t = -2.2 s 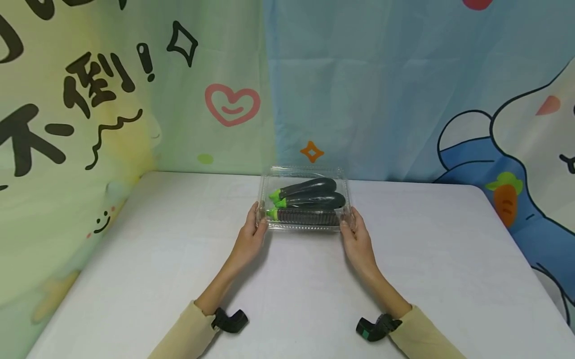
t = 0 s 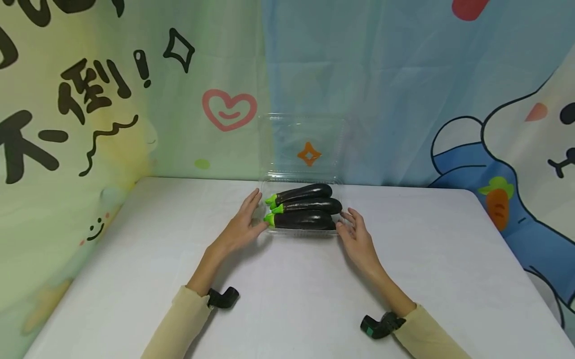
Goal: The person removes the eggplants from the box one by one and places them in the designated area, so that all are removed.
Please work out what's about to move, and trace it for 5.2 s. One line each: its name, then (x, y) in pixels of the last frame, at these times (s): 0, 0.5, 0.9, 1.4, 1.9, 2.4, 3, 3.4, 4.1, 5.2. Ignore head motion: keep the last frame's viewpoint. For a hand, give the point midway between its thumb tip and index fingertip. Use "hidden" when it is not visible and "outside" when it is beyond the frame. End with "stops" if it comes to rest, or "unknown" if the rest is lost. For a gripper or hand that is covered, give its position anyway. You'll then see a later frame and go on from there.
dark purple eggplant with green stem: (308, 205) (308, 205) (308, 205) (304, 204) (303, 203) (301, 203) (302, 204) (301, 203) (301, 193) (319, 186)
right hand: (349, 213) (348, 214) (350, 201) (316, 198) (306, 200) (296, 201) (296, 205) (297, 203) (299, 192) (316, 182)

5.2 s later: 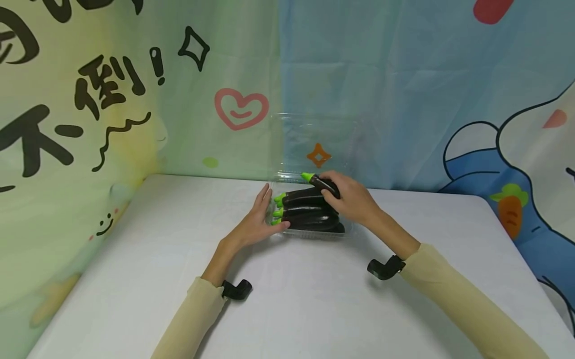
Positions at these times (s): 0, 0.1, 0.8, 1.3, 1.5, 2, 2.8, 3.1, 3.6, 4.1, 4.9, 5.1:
dark purple eggplant with green stem: (330, 187) (333, 187) (359, 194) (376, 198) (380, 202) (388, 202) (376, 202) (372, 203) (370, 205) stops
right hand: (327, 184) (328, 183) (357, 186) (376, 189) (380, 191) (390, 196) (380, 196) (376, 197) (375, 199) (374, 199) (367, 189) (357, 192)

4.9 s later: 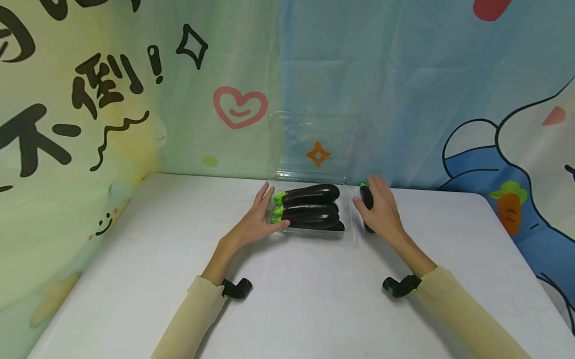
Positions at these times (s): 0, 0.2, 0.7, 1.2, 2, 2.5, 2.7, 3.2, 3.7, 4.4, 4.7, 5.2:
dark purple eggplant with green stem: (309, 193) (309, 193) (309, 193) (309, 194) (308, 194) (309, 194) (309, 194) (314, 188) (339, 188) (393, 196) (402, 197) (404, 199)
right hand: (367, 188) (356, 190) (329, 191) (313, 192) (308, 194) (306, 194) (307, 194) (313, 188) (342, 188) (401, 195) (407, 195) (411, 191)

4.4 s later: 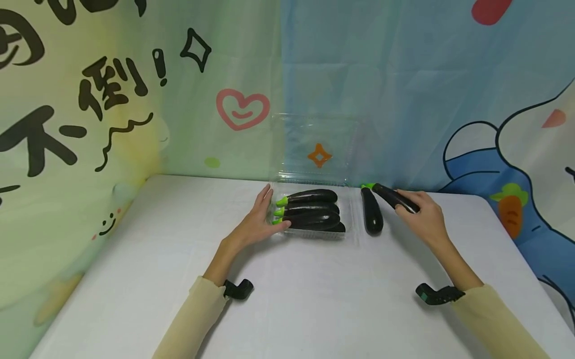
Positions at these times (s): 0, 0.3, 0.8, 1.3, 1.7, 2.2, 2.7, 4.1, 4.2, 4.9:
dark purple eggplant with green stem: (394, 197) (402, 199) (405, 200) (406, 201) (402, 203) (399, 205) stops
right hand: (402, 196) (408, 196) (411, 193) (410, 200) (406, 199) (402, 200) (399, 200) (389, 190) (384, 191) (365, 200)

